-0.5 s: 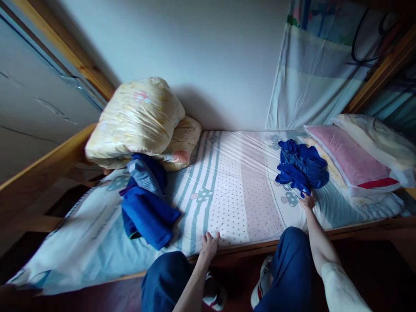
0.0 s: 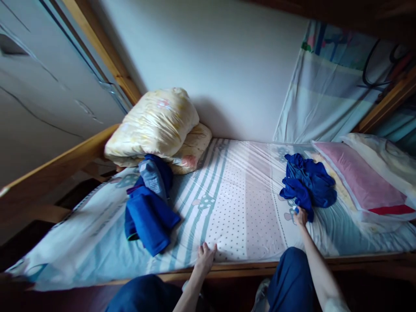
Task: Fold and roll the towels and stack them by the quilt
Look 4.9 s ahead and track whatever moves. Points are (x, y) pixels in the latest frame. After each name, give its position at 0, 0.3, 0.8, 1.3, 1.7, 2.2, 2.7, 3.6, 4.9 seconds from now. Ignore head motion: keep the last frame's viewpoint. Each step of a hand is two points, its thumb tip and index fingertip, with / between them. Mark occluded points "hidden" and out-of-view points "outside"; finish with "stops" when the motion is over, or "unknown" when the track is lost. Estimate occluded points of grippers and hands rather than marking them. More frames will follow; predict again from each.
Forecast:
blue towel with white tag: (298, 196) (282, 210) (263, 250) (263, 301) outside outside outside (246, 299) (251, 207)
left hand: (205, 259)/(213, 245) (206, 260)/(214, 243) (243, 293)/(257, 277) outside outside outside (168, 299)/(174, 298) (33, 277)/(71, 244) (151, 196)/(161, 190)
right hand: (294, 211)/(295, 206) (267, 236)/(263, 230) (261, 302)/(265, 300) outside outside outside outside (413, 254)/(395, 244) (333, 205)/(328, 200)

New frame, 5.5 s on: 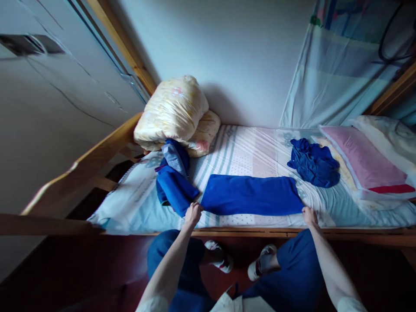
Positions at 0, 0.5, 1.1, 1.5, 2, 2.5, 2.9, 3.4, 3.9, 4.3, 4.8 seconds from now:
blue towel with white tag: (252, 195) (253, 202) (248, 207) (247, 209) (247, 209) (250, 208) (254, 206) (258, 205) (262, 206) stops
left hand: (199, 208)/(203, 210) (200, 214)/(202, 216) (228, 209)/(227, 200) (228, 209)/(227, 200) (228, 209)/(227, 200) (228, 210)/(228, 200) (228, 210)/(228, 201) (240, 208)/(240, 197) (206, 203)/(210, 194) (248, 201)/(252, 193) (216, 186)/(214, 178)
right hand: (305, 212)/(301, 210) (308, 218)/(304, 217) (238, 203)/(237, 194) (245, 204)/(245, 194) (283, 202)/(286, 193) (278, 198)/(284, 191) (243, 203)/(247, 194) stops

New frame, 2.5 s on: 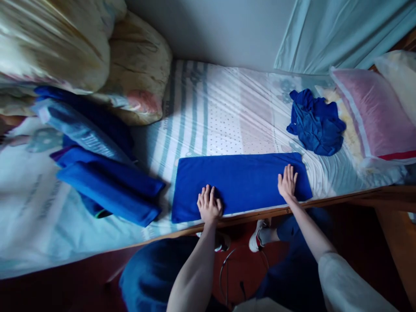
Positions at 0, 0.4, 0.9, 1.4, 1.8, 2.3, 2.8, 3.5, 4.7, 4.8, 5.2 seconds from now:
blue towel with white tag: (242, 185) (246, 182) (251, 181) (256, 182) (256, 182) (256, 183) (247, 182) (240, 186) stops
left hand: (216, 198)/(213, 186) (216, 198)/(213, 186) (232, 194)/(230, 181) (182, 194)/(185, 181) (241, 184)/(245, 172) (192, 168)/(184, 157) (221, 184)/(219, 171) stops
right hand: (279, 175)/(284, 166) (234, 187)/(238, 174) (237, 187)/(238, 174) (236, 187)/(238, 173) (236, 188)/(237, 175) (236, 187)/(238, 174) (236, 187)/(238, 174) (269, 166)/(271, 155) (284, 173)/(285, 167) (270, 185)/(268, 181) (244, 209)/(243, 214)

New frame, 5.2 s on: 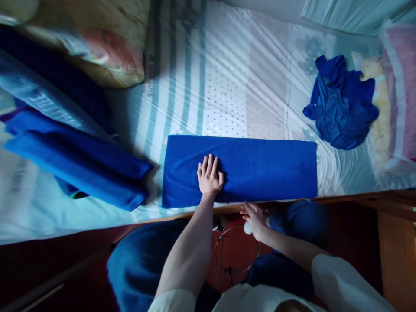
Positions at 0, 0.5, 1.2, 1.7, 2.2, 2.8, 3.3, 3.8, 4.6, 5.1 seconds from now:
blue towel with white tag: (240, 171) (240, 171) (243, 168) (244, 168) (250, 181) (264, 214) (258, 214) (269, 213) (268, 222) (258, 226)
left hand: (220, 171)/(217, 156) (221, 171)/(219, 156) (251, 149)/(255, 147) (251, 148)/(255, 147) (255, 156)/(254, 149) unknown
right hand: (243, 201)/(242, 204) (250, 194)/(251, 200) (247, 197)/(250, 200) (246, 200)/(250, 202) (288, 227)/(282, 223) unknown

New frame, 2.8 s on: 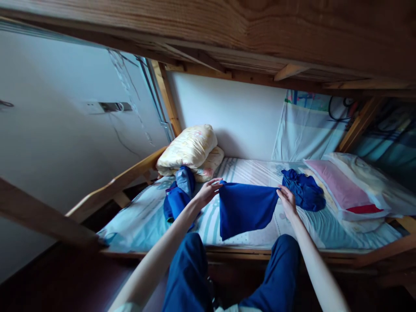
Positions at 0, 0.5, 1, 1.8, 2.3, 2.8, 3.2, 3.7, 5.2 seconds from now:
blue towel with white tag: (247, 206) (244, 199) (247, 199) (247, 206) (246, 221) (247, 185) (243, 210) (244, 219) (243, 222)
left hand: (223, 185)/(222, 180) (215, 181)/(210, 179) (219, 179)/(216, 178) (217, 190)/(214, 189) (219, 195)/(215, 194) (224, 176)/(223, 175) (225, 212)/(225, 210) (224, 241)/(224, 238) (228, 215)/(228, 218)
right hand: (277, 189)/(277, 186) (269, 187)/(272, 184) (273, 186)/(275, 183) (276, 200)/(279, 197) (276, 204)/(277, 200) (271, 181)/(271, 180) (263, 222)/(261, 221) (265, 240)/(262, 240) (260, 217)/(258, 217)

